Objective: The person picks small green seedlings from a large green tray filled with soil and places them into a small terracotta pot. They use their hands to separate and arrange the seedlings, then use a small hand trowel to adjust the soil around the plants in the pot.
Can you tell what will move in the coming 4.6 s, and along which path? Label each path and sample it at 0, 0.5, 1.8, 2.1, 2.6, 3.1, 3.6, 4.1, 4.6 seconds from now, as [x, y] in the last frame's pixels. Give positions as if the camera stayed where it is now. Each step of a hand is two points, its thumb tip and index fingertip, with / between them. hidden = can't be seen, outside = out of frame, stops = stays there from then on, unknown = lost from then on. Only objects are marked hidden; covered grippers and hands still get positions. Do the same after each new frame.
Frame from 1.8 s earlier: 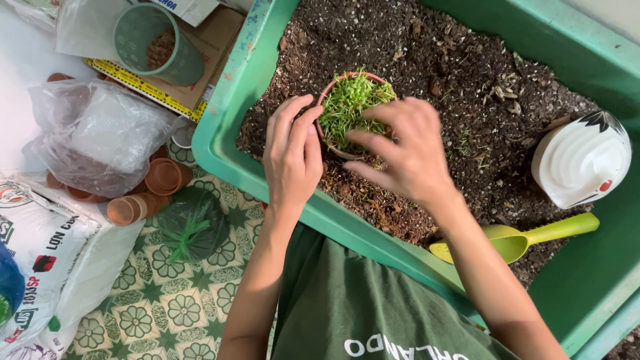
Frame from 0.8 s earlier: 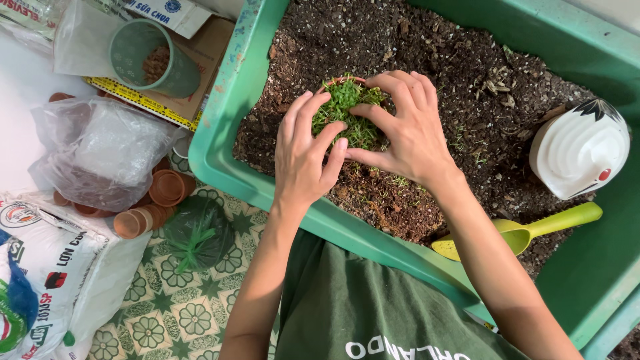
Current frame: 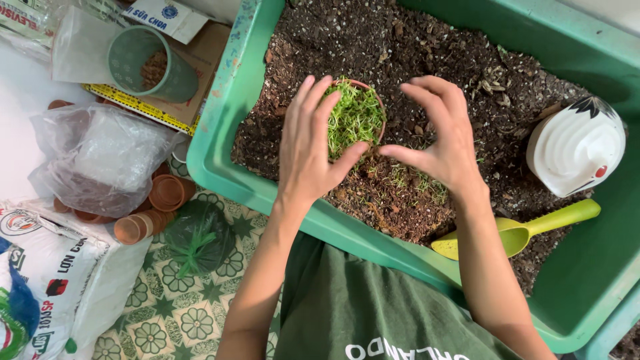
small green seedling sprig: hidden hidden [367, 153] [366, 158] [440, 159] [359, 154] [358, 159] [360, 157] [358, 152]
left hand: [362, 142]/[333, 90] [404, 116]/[405, 76] [309, 117]/[325, 78] [277, 139]/[288, 104] [350, 172]/[358, 164] [358, 160]/[355, 152] [356, 156]/[351, 148] [352, 156]/[350, 142] [351, 159]/[353, 145]
right hand: [377, 155]/[404, 87] [483, 163]/[491, 149] [367, 161]/[374, 151] [366, 169]/[371, 163] [433, 170]/[452, 156] [363, 172]/[368, 153] [360, 170]/[364, 159] [362, 165]/[368, 156] [366, 152]/[367, 152]

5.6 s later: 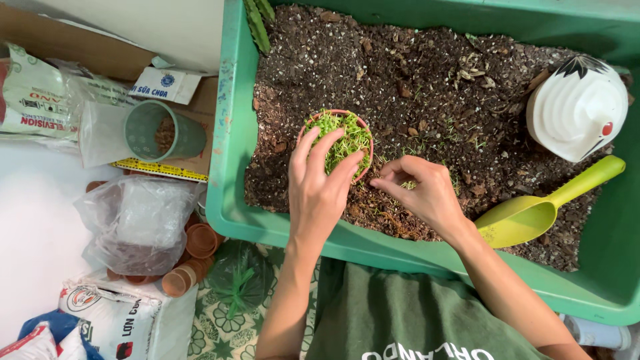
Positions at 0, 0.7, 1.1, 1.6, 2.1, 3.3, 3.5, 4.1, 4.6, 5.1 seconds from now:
small black trowel with wooden handle: hidden hidden hidden hidden hidden hidden hidden hidden [430, 169] [401, 193]
left hand: [351, 168]/[355, 158] [349, 159]/[349, 152] [357, 158]/[358, 149] [361, 159]/[357, 146] [343, 163]/[340, 149] [285, 167]/[281, 161] [284, 178]/[280, 171] [261, 193]/[252, 181] [297, 179]/[292, 168] [304, 189]/[293, 180]
right hand: [375, 184]/[386, 175] [381, 171]/[384, 160] [376, 153]/[375, 143] [392, 160]/[377, 153] [389, 161]/[372, 147] outside outside [620, 62]/[607, 52] [430, 178]/[428, 156] [366, 192]/[371, 178]

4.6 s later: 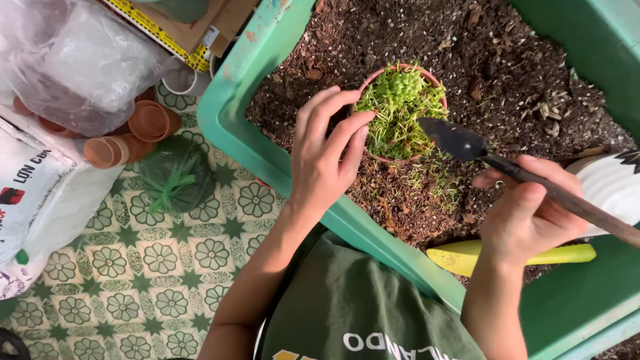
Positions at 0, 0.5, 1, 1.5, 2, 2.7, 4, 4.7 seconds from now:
small black trowel with wooden handle: [530, 180] [490, 193] [490, 187] [486, 198] [484, 193] [492, 200] [487, 212] [490, 213]
left hand: [364, 128]/[368, 113] [361, 143]/[356, 128] [356, 144]/[353, 126] [332, 149]/[342, 135] [335, 142]/[335, 125] [342, 135]/[336, 122] [346, 140]/[344, 127] [353, 134]/[350, 124]
right hand: [534, 190]/[528, 165] [448, 176]/[451, 163] [436, 165]/[441, 157] [421, 169]/[427, 160] [418, 166]/[422, 158] [428, 171]/[433, 161] [414, 171]/[417, 165] [419, 169]/[422, 162]

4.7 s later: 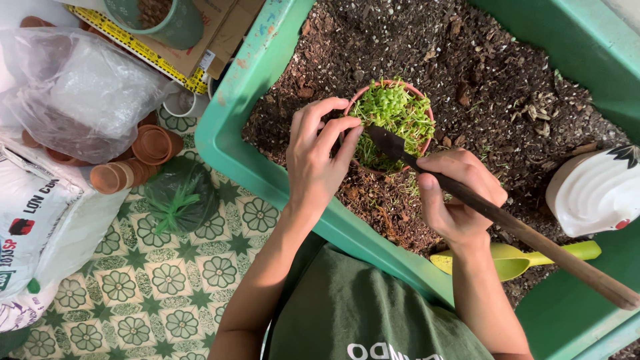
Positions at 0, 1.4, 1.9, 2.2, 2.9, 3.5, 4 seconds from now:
small black trowel with wooden handle: [495, 214] [537, 223] [545, 193] [538, 174] [542, 211] [581, 230] [578, 218]
left hand: [357, 129]/[355, 119] [367, 143]/[365, 120] [371, 139]/[371, 117] [375, 136]/[373, 116] [411, 101]/[410, 94] [400, 96]/[399, 98] [418, 103]/[411, 97]
right hand: [424, 167]/[428, 160] [500, 193]/[503, 184] [501, 162]/[500, 159] [473, 139]/[475, 132] [467, 155]/[474, 149] [527, 185]/[527, 173] [518, 175]/[517, 164]

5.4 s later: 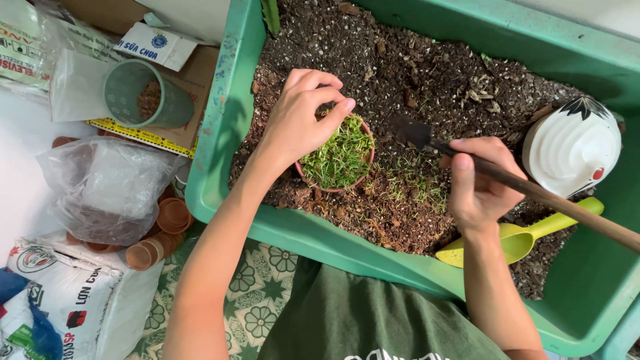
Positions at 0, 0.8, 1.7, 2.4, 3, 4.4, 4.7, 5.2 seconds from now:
small black trowel with wooden handle: [515, 182] [504, 203] [470, 177] [510, 179] [499, 165] [494, 176] [472, 183] [491, 187]
left hand: [349, 107]/[341, 105] [358, 178]/[358, 160] [338, 176]/[331, 159] [357, 151]/[351, 149] [357, 141]/[351, 138] [364, 128]/[364, 116] [356, 135]/[364, 130] [352, 128]/[372, 110]
right hand: [459, 152]/[460, 144] [439, 177]/[439, 171] [395, 157]/[400, 156] [455, 160]/[453, 157] [428, 145]/[427, 139] [436, 152]/[433, 143] [413, 160]/[413, 151] [433, 158]/[433, 150]

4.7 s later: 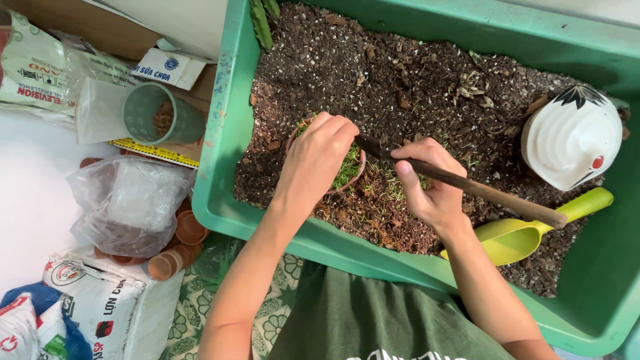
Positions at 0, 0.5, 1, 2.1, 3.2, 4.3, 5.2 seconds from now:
small black trowel with wooden handle: [458, 181] [477, 184] [474, 168] [476, 142] [483, 140] [459, 148] [543, 176]
left hand: [344, 140]/[351, 135] [339, 133]/[357, 115] [341, 136]/[357, 107] [327, 143]/[347, 130] [329, 133]/[344, 124] [298, 145]/[319, 129] [312, 187]/[318, 184]
right hand: [398, 161]/[399, 152] [418, 158]/[419, 150] [414, 150]/[414, 142] [429, 129]/[427, 125] [434, 128]/[427, 124] [400, 142]/[399, 138] [532, 165]/[525, 169]

